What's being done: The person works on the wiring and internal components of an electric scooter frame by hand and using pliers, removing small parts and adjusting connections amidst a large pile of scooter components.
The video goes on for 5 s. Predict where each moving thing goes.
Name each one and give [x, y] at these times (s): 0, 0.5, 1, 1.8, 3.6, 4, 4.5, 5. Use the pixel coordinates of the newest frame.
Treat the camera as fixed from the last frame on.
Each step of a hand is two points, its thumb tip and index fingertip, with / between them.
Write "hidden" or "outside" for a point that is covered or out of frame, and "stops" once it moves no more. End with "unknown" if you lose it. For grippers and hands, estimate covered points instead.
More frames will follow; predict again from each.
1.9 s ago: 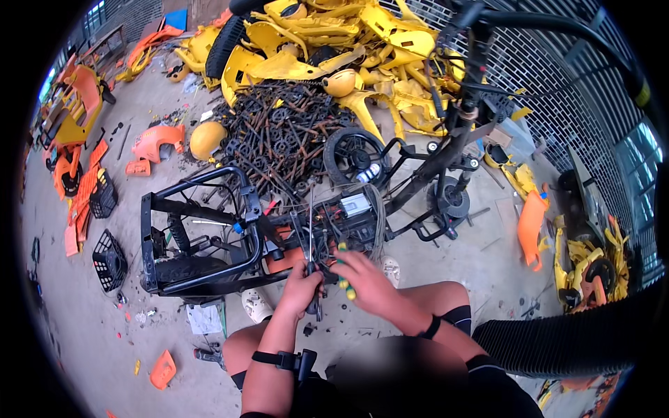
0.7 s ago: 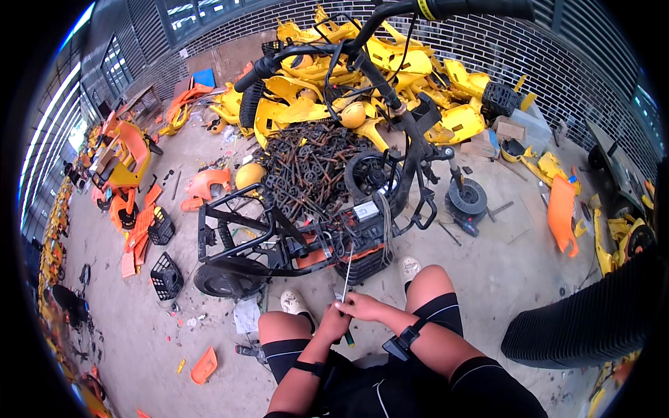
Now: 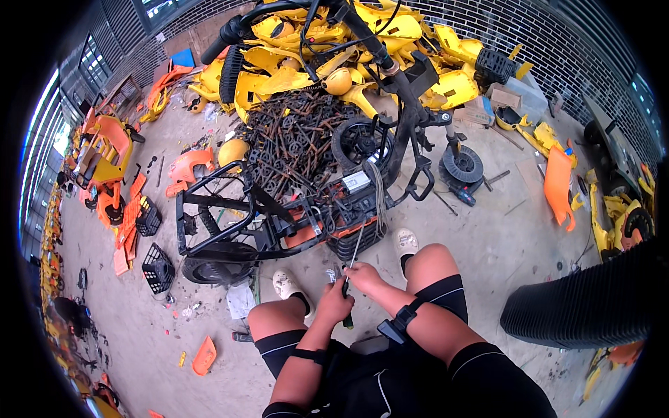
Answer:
green and yellow handled pliers: [341, 299] [333, 294] [315, 278] [306, 241] [313, 235] [306, 233] [315, 238] [322, 236]
long black-handled screwdriver: [350, 265] [373, 246] [354, 260] [335, 232] [354, 202] [355, 206] [344, 216] [344, 216]
left hand: [349, 297]/[343, 276] [327, 286]/[326, 278] [322, 289]/[309, 266] [308, 250]/[302, 232] [315, 241]/[311, 227] [309, 237]/[305, 227] [317, 247]/[312, 230] [310, 227]/[324, 225]
right hand: [344, 268]/[348, 274] [372, 235]/[370, 235] [347, 268]/[346, 253] [336, 249]/[331, 236] [357, 208]/[357, 202] [357, 217]/[368, 207] [334, 232]/[351, 216] [313, 229]/[326, 233]

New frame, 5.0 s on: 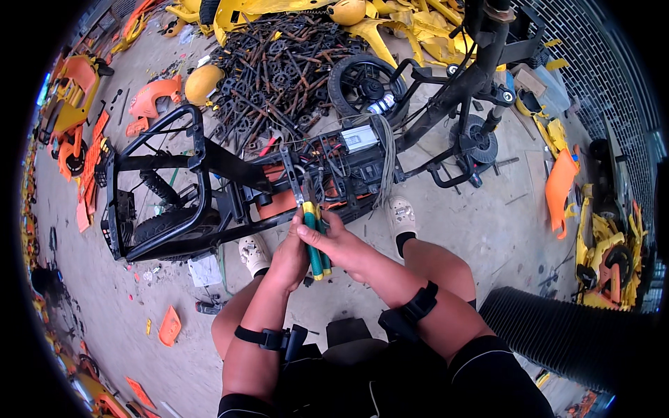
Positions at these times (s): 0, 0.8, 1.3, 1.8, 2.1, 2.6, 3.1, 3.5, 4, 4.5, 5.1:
green and yellow handled pliers: [313, 228] [414, 187] [439, 170] [456, 169] [454, 170] [453, 169] [423, 183] [431, 184] [450, 172] [446, 170] [428, 179]
length of grey cable: hidden hidden hidden hidden hidden [391, 166] [388, 155] [388, 185] [388, 167] [386, 162] [367, 179]
left hand: [296, 216]/[314, 206] [323, 204]/[321, 198] [344, 210]/[349, 194] [383, 209]/[372, 207] [383, 197]/[376, 200] [392, 193]/[392, 197] [379, 169]/[383, 169] [372, 222]/[372, 224] [386, 200]/[380, 194] [382, 191]/[375, 185] [341, 217]/[341, 215]
right hand: [303, 225]/[316, 217] [404, 176]/[408, 173] [447, 157]/[437, 151] [467, 159]/[453, 147] [464, 157]/[450, 148] [462, 158]/[448, 150] [420, 171]/[416, 170] [430, 170]/[424, 167] [457, 159]/[446, 157] [455, 157]/[445, 155] [431, 166]/[424, 163]

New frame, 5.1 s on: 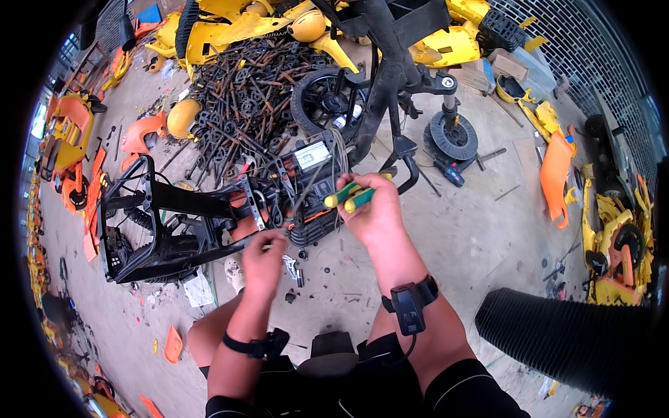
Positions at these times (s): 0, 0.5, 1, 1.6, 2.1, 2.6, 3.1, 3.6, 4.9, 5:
green and yellow handled pliers: [359, 191] [299, 202] [297, 207] [284, 229] [274, 261] [278, 243] [274, 243] [272, 245] [258, 234] [258, 234]
length of grey cable: [303, 199] [220, 269] [172, 283] [237, 248] [222, 234] [240, 228] [241, 234] [240, 238] [228, 237] [228, 238]
left hand: [280, 238]/[282, 236] [156, 300]/[175, 294] [91, 359]/[103, 361] [221, 256]/[230, 265] [227, 233]/[240, 226] [238, 234]/[243, 226] [243, 238]/[245, 236] [242, 243]/[244, 239] [232, 240]/[232, 229] [232, 242]/[231, 232]
right hand: [358, 177]/[354, 174] [293, 201]/[287, 188] [296, 195]/[297, 188] [288, 255]/[265, 238] [284, 286]/[262, 271] [281, 267]/[273, 248] [282, 267]/[271, 236] [284, 263]/[273, 230] [282, 249]/[259, 208] [283, 249]/[259, 209]

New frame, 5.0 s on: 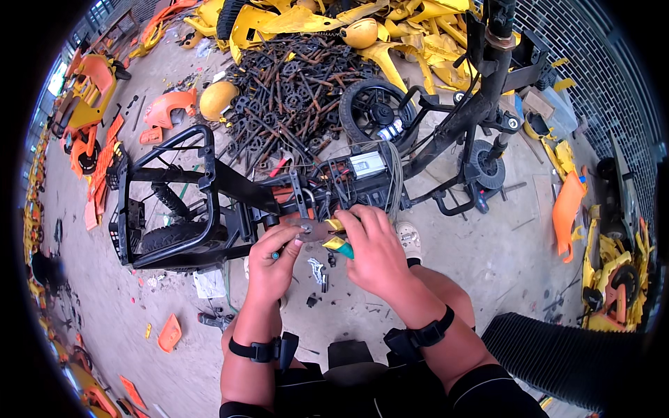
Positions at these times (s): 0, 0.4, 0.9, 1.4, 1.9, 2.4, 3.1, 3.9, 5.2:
green and yellow handled pliers: [333, 236] [331, 239] [322, 239] [320, 251] [325, 255] [401, 207] [332, 289] [334, 278] [344, 294]
length of grey cable: [296, 236] [291, 235] [297, 228] [295, 239] [297, 245] [273, 250] [273, 238] [299, 254] [315, 275]
left hand: [300, 241]/[301, 229] [297, 238]/[297, 230] [296, 233]/[295, 229] [294, 244]/[292, 243] [297, 250]/[295, 253] [271, 246]/[272, 249] [273, 241]/[276, 233] [297, 262]/[298, 256] [314, 279]/[312, 275]
right hand: [355, 254]/[342, 211] [349, 257]/[339, 213] [320, 256]/[325, 235] [317, 270]/[320, 251] [324, 273]/[329, 254] [378, 224]/[382, 215] [342, 309]/[333, 302] [339, 301]/[325, 287] [354, 313]/[353, 308]

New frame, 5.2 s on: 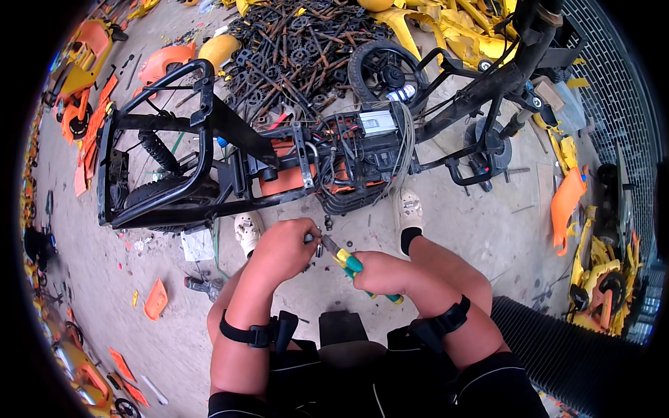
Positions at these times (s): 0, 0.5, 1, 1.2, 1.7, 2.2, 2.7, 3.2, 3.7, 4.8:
green and yellow handled pliers: [347, 260] [358, 234] [349, 225] [346, 221] [341, 208] [335, 207] [333, 216] [344, 216] [361, 266] [339, 288]
length of grey cable: [317, 237] [316, 208] [320, 206] [320, 204] [317, 193] [310, 192] [308, 202] [314, 205] [276, 195] [294, 233]
left hand: [316, 241]/[313, 236] [310, 215]/[308, 208] [318, 215]/[316, 209] [318, 212]/[316, 206] [317, 198]/[314, 195] [308, 199]/[306, 197] [308, 207]/[306, 206] [315, 211]/[309, 213] [276, 196]/[279, 194] [314, 241]/[318, 236]
right hand: [357, 282]/[355, 276] [364, 259]/[360, 252] [358, 250]/[344, 232] [355, 245]/[343, 227] [349, 230]/[343, 194] [344, 228]/[344, 200] [342, 237]/[343, 211] [357, 229]/[361, 203] [360, 277]/[351, 272] [368, 313]/[319, 300]

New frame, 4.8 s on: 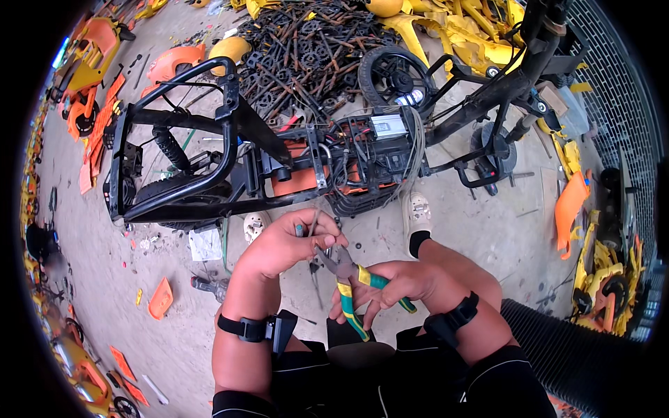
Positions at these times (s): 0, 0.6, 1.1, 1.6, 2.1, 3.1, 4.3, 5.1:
green and yellow handled pliers: [355, 284] [360, 279] [376, 258] [370, 234] [365, 227] [357, 204] [338, 219] [340, 198]
length of grey cable: [313, 230] [314, 230] [325, 231] [333, 227] [339, 218] [338, 187] [326, 198] [321, 182]
left hand: [332, 238]/[336, 234] [331, 257]/[341, 234] [333, 255]/[345, 231] [338, 234]/[345, 229] [344, 227]/[342, 228] [339, 192]/[337, 187] [327, 196]/[321, 212] [319, 182]/[318, 185]
right hand: [384, 308]/[335, 296] [389, 305]/[338, 290] [396, 285]/[353, 263] [381, 262]/[363, 231] [380, 245]/[371, 218] [370, 225]/[361, 191] [345, 247]/[345, 218] [352, 225]/[357, 217]

